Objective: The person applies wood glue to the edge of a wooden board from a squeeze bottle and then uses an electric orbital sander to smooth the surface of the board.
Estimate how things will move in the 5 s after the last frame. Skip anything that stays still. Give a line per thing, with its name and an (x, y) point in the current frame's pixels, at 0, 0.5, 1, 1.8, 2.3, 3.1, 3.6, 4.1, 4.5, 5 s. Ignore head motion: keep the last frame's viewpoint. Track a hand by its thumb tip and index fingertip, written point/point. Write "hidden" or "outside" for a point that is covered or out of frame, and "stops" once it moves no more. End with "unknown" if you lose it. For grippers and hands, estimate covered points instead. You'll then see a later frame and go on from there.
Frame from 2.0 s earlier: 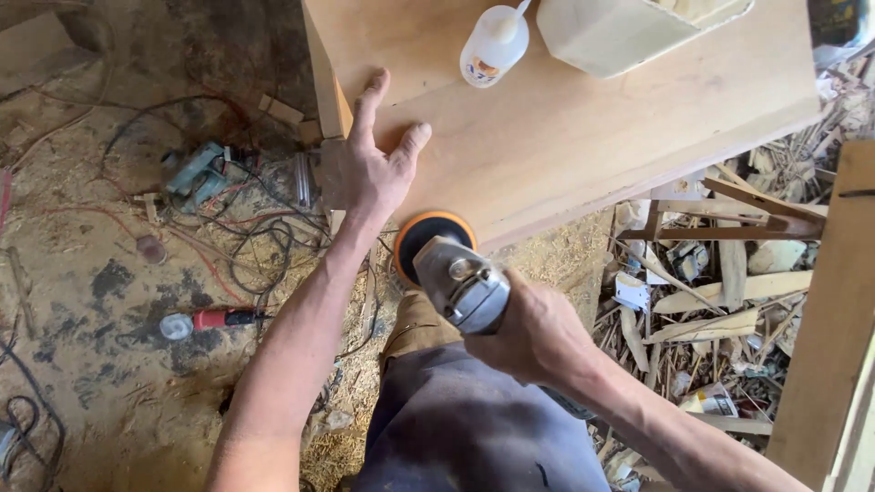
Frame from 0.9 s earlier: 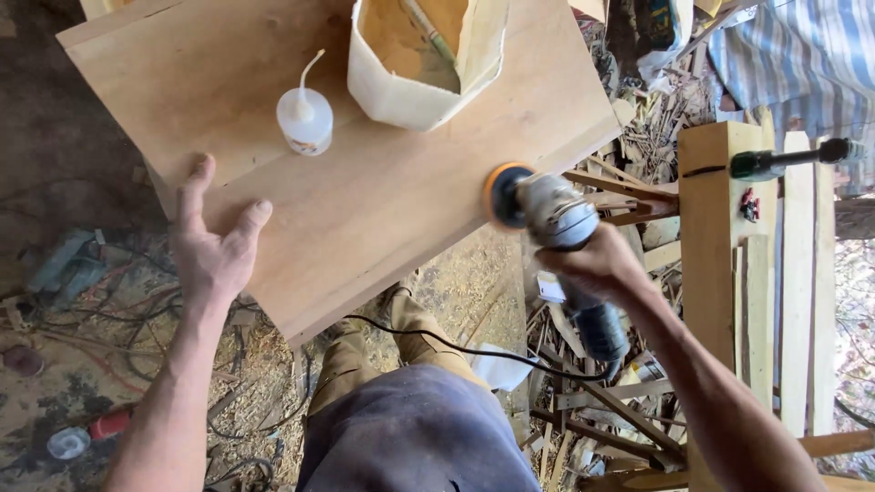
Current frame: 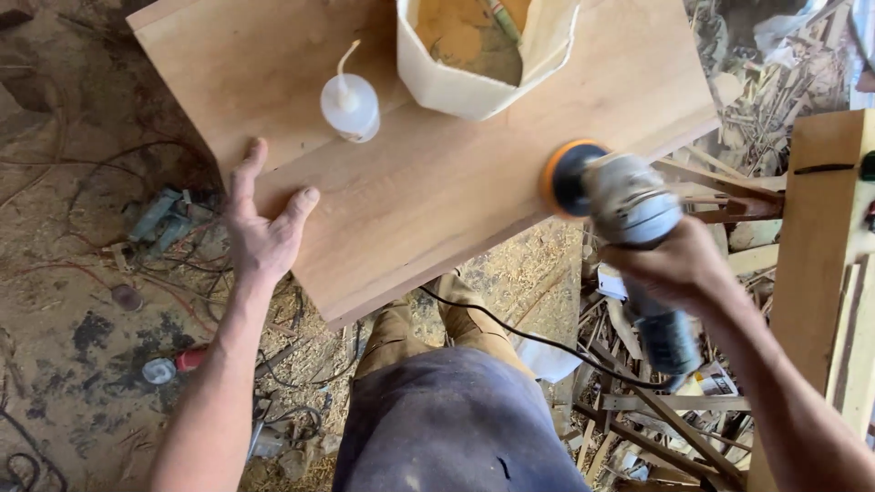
grey electric sander with orange-rimmed disc: (643, 232) (369, 350) (704, 261) (478, 419) (181, 250) (262, 108) (279, 102) (283, 110) stops
translucent glue squeeze bottle: (351, 108) (351, 108) (351, 108) (351, 108) (351, 108) (351, 108) (351, 108) (351, 108) (351, 108) (266, 284)
left hand: (310, 187)/(261, 141) (288, 182)/(260, 139) (271, 212)/(226, 163) outside/(412, 415) (260, 340)/(175, 312) (312, 213)/(235, 165) (322, 206)/(251, 150) (407, 216)/(350, 174) (396, 124)/(315, 93) (320, 291)/(239, 255)
right hand: (604, 261)/(613, 245) (381, 394)/(409, 348) (670, 263)/(687, 245) outside/(463, 402) (608, 147)/(597, 106) outside (625, 121)/(614, 140) (466, 284)/(481, 209) (466, 288)/(476, 209) (370, 347)/(341, 289)

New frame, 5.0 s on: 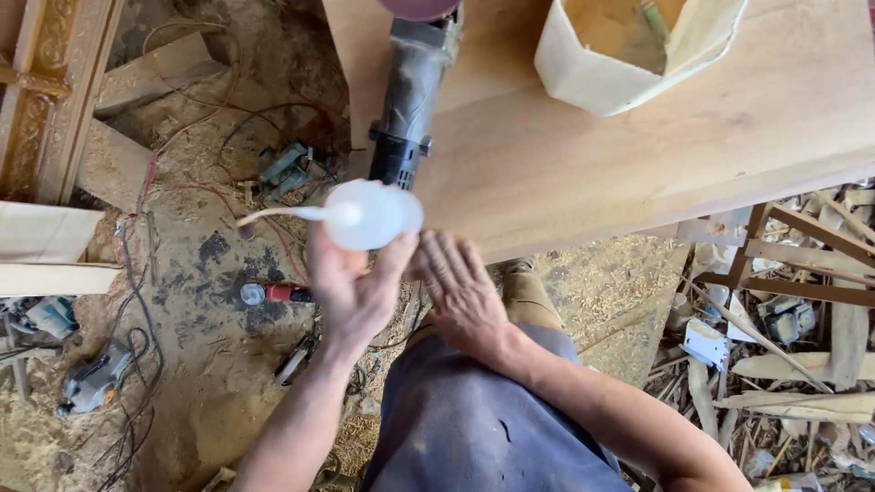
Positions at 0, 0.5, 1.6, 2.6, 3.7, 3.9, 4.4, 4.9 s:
translucent glue squeeze bottle: (370, 215) (282, 306) (540, 308) (585, 305) (479, 350) (442, 356) (610, 280) (675, 262)
left hand: (412, 234)/(356, 184) (312, 326)/(266, 284) (553, 328)/(523, 280) (605, 318)/(577, 279) (499, 357)/(466, 326) (457, 365)/(432, 339) (623, 297)/(598, 256) (693, 276)/(670, 240)
right hand: (432, 316)/(422, 253) (418, 305)/(407, 254) (679, 237)/(732, 156) outside/(848, 146) outside/(859, 199) outside outside outside

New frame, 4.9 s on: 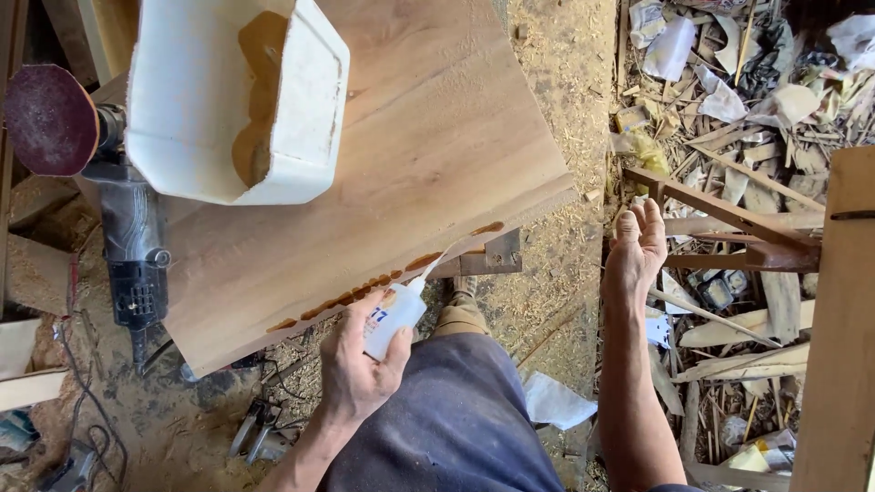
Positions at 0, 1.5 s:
translucent glue squeeze bottle: (391, 320) (170, 464)
left hand: (404, 332)/(384, 300) (167, 479)/(162, 438)
right hand: (628, 214)/(650, 200) (587, 225)/(591, 223)

